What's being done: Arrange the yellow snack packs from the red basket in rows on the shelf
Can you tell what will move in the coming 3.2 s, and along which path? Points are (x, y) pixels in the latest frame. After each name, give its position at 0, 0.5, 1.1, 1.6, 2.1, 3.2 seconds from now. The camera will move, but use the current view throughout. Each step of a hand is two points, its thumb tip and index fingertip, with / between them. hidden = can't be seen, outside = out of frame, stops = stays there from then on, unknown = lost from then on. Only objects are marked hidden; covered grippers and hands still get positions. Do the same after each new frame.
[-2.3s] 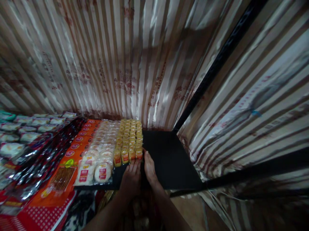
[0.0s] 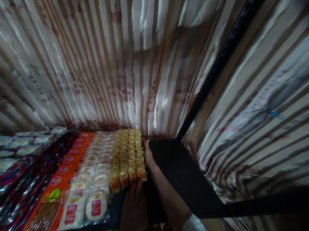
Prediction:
left hand: (140, 198)/(145, 185) (141, 201)/(143, 184) outside unknown
right hand: (147, 139)/(139, 137) (160, 152)/(151, 148) outside unknown

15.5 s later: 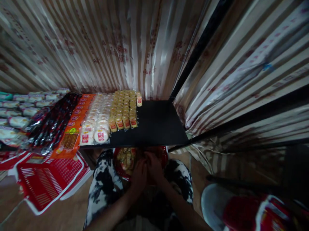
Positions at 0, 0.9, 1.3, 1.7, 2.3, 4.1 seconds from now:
yellow snack pack: hidden (144, 165) (147, 166) (151, 156) (147, 111) (140, 102)
left hand: (145, 164)/(147, 159) (136, 167)/(137, 158) (140, 162)/(140, 153) (149, 151)/(151, 142) unknown

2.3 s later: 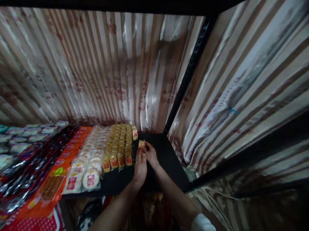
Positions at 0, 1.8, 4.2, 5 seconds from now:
yellow snack pack: (141, 146) (136, 137) stops
yellow snack pack: hidden hidden (140, 217) (147, 179)

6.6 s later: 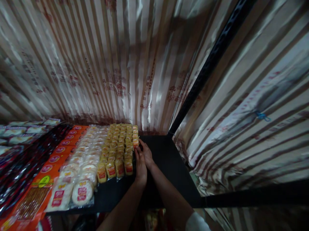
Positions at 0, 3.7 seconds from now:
yellow snack pack: (136, 144) (137, 150)
left hand: (140, 154)/(136, 149) (141, 210)/(140, 191)
right hand: (137, 146)/(138, 139) (149, 195)/(147, 187)

